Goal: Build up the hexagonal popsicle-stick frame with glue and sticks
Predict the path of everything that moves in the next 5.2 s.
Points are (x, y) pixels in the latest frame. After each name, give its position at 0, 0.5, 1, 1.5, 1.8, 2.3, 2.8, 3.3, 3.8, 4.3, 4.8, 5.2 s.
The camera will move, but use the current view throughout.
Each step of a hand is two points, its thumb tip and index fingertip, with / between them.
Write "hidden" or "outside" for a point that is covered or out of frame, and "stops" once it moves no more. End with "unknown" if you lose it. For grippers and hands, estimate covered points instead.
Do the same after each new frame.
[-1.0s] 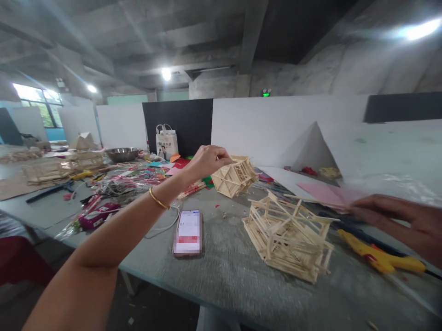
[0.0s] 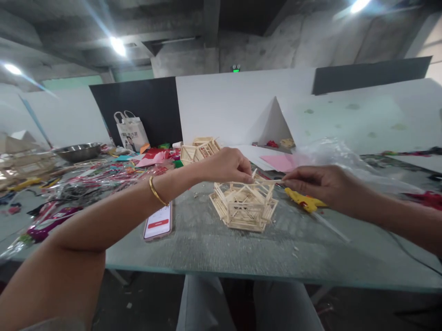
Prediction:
thin wooden stick: (269, 182) (270, 215) (269, 233) (281, 218) (268, 178) (274, 195) (262, 192) stops
left hand: (250, 181)/(247, 184) (254, 214)/(247, 217) (254, 235)/(243, 239) (260, 217)/(252, 224) (242, 190)/(240, 192) (245, 198)/(246, 199) (242, 202)/(243, 203) stops
right hand: (284, 181)/(282, 186) (285, 212)/(283, 217) (300, 229)/(282, 239) (309, 218)/(293, 220) unknown

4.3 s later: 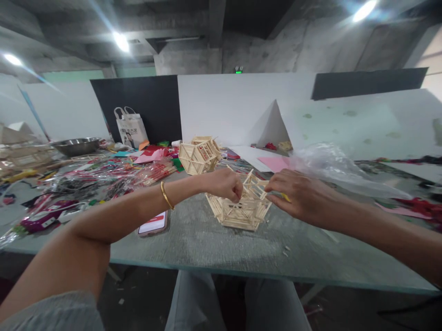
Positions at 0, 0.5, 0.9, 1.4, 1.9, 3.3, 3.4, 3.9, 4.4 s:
thin wooden stick: (257, 190) (256, 190) (256, 190) (252, 191) (251, 191) (255, 196) (256, 196) (256, 201) (255, 200)
right hand: (269, 194)/(267, 196) (267, 194)/(267, 196) (267, 192)/(268, 195) (262, 196)/(262, 198) (260, 197)/(261, 202) (271, 199)/(269, 200) (270, 200)/(268, 201) (271, 207)/(272, 211) (269, 206)/(274, 212)

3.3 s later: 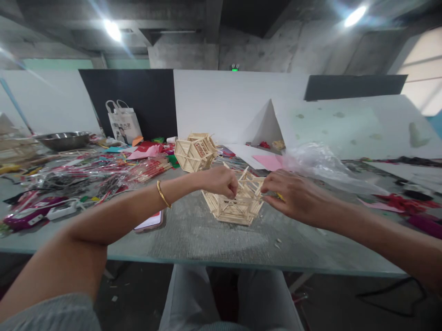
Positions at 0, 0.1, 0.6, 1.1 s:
right hand: (266, 194)/(264, 195) (265, 195)/(263, 197) (265, 202)/(266, 206) (263, 201)/(268, 207)

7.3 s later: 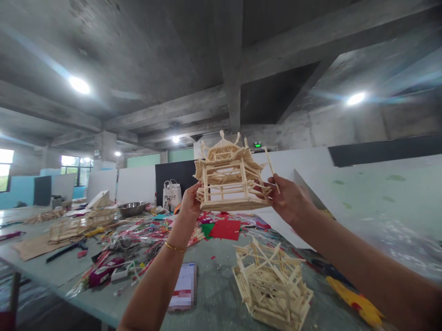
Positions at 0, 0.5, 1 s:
wooden stick pagoda model with pointed roof: (229, 177) (228, 186) (224, 197)
thin wooden stick: (272, 170) (268, 185) (259, 194)
left hand: (203, 184)/(206, 184) (203, 191)/(205, 191) (202, 197)/(199, 199)
right hand: (271, 178)/(271, 180) (266, 188)/(266, 189) (258, 196)/(256, 197)

